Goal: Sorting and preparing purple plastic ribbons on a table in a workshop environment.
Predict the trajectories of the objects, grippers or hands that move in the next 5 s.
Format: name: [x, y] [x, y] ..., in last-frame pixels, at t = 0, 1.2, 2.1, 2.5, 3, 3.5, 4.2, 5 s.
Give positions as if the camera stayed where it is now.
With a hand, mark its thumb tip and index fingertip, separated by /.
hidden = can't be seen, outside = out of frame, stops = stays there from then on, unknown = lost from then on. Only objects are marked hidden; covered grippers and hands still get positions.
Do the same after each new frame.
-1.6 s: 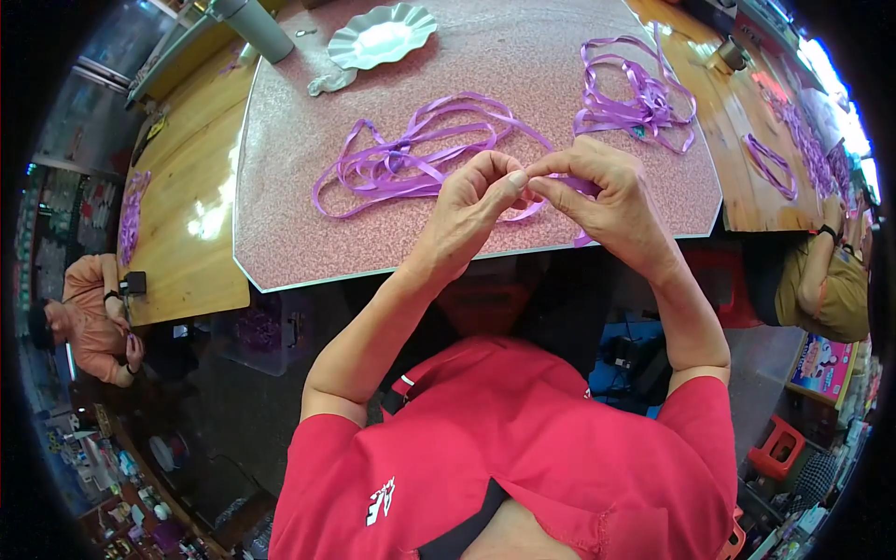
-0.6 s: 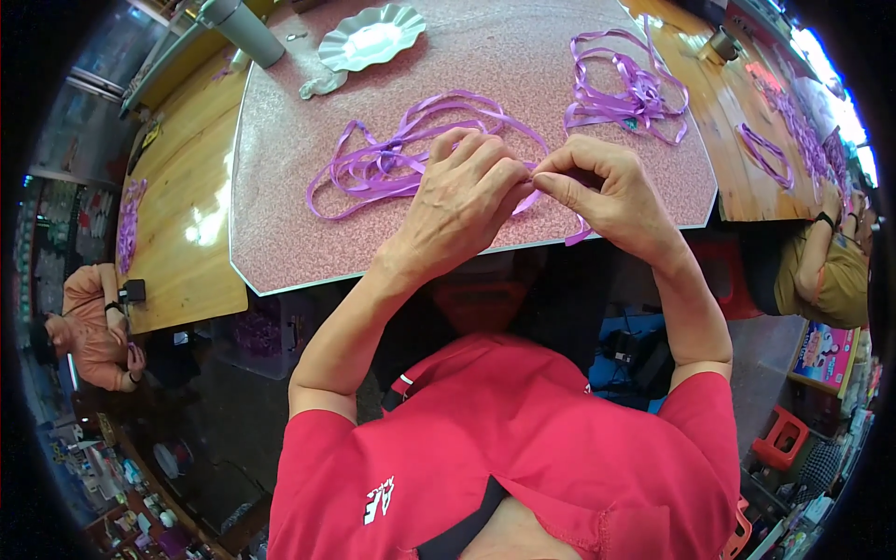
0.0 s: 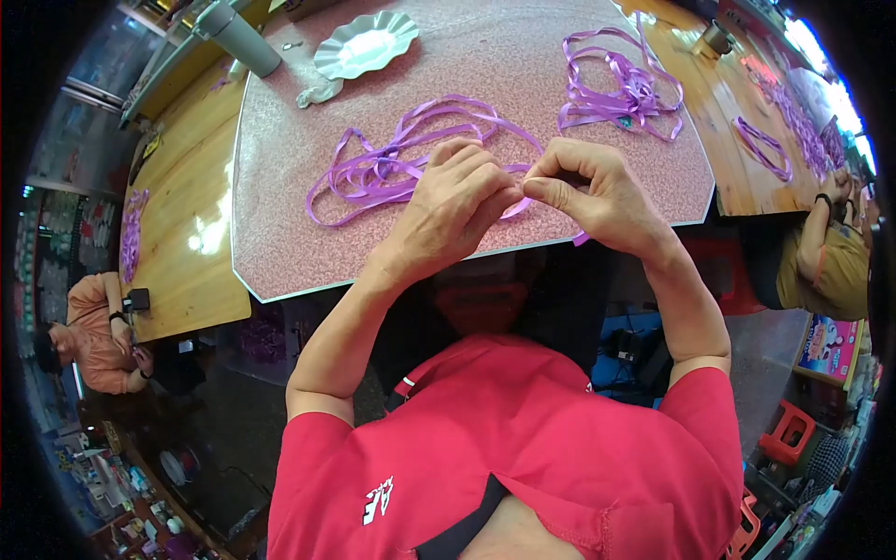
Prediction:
long purple ribbon: [413, 154] [435, 155] [455, 156] [449, 155] [420, 143] [401, 147] [401, 151] [407, 156]
left hand: [518, 200]/[506, 187] [585, 174]/[594, 176] [399, 163]/[395, 165] [434, 180]/[429, 182] [460, 183]/[460, 185] [470, 178]/[468, 191] [468, 170]/[470, 162] [481, 187]/[481, 181]
right hand: [529, 187]/[537, 189] [635, 145]/[625, 157] [738, 139]/[730, 133] [652, 112]/[657, 92] [502, 169]/[499, 165] [483, 183]/[469, 175] [502, 177]/[503, 169] [502, 184]/[506, 177]

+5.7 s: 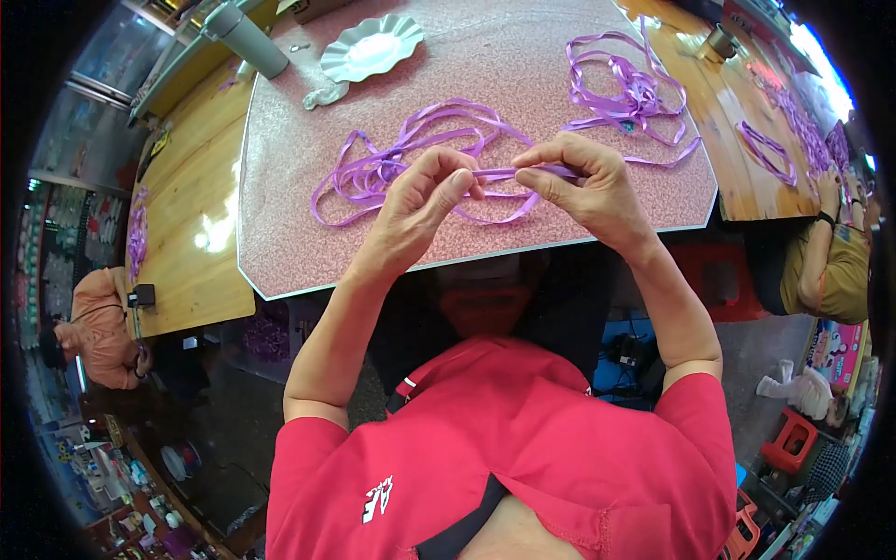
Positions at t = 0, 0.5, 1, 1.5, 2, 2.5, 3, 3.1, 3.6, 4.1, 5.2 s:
left hand: [468, 176]/[474, 174] [452, 156]/[464, 150] [469, 171]/[484, 169] [509, 193]/[511, 182] [494, 165]/[488, 160] [489, 154]/[496, 152] [496, 153]/[499, 149] [498, 152]/[501, 149] [500, 153]/[488, 143] [501, 157]/[493, 147] [499, 160]/[504, 161]
right hand: [526, 176]/[522, 165] [511, 184]/[511, 180] [526, 167]/[522, 163] [523, 164]/[527, 185] [514, 155]/[510, 150] [515, 170]/[515, 157] [510, 158]/[511, 156] [513, 154]/[513, 152] [520, 144]/[511, 152] [526, 142]/[517, 149] [522, 168]/[515, 160]

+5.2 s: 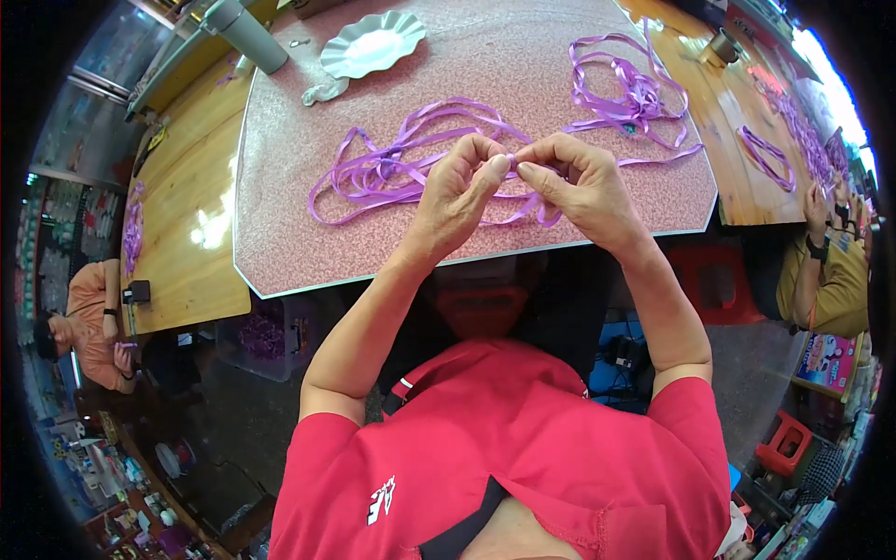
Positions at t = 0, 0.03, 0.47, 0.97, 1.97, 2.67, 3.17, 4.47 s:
left hand: [501, 160]/[505, 161] [501, 160]/[505, 161] [503, 158]/[514, 163] [514, 171]/[515, 166] [516, 174]/[515, 177] [525, 201]/[519, 179] [500, 217]/[494, 218] [501, 203]/[494, 188]
right hand: [524, 169]/[517, 160] [523, 169]/[516, 161] [525, 174]/[523, 166] [533, 172]/[529, 166] [533, 183]/[528, 173] [538, 188]/[538, 188] [535, 218]/[541, 217] [533, 204]/[534, 204]

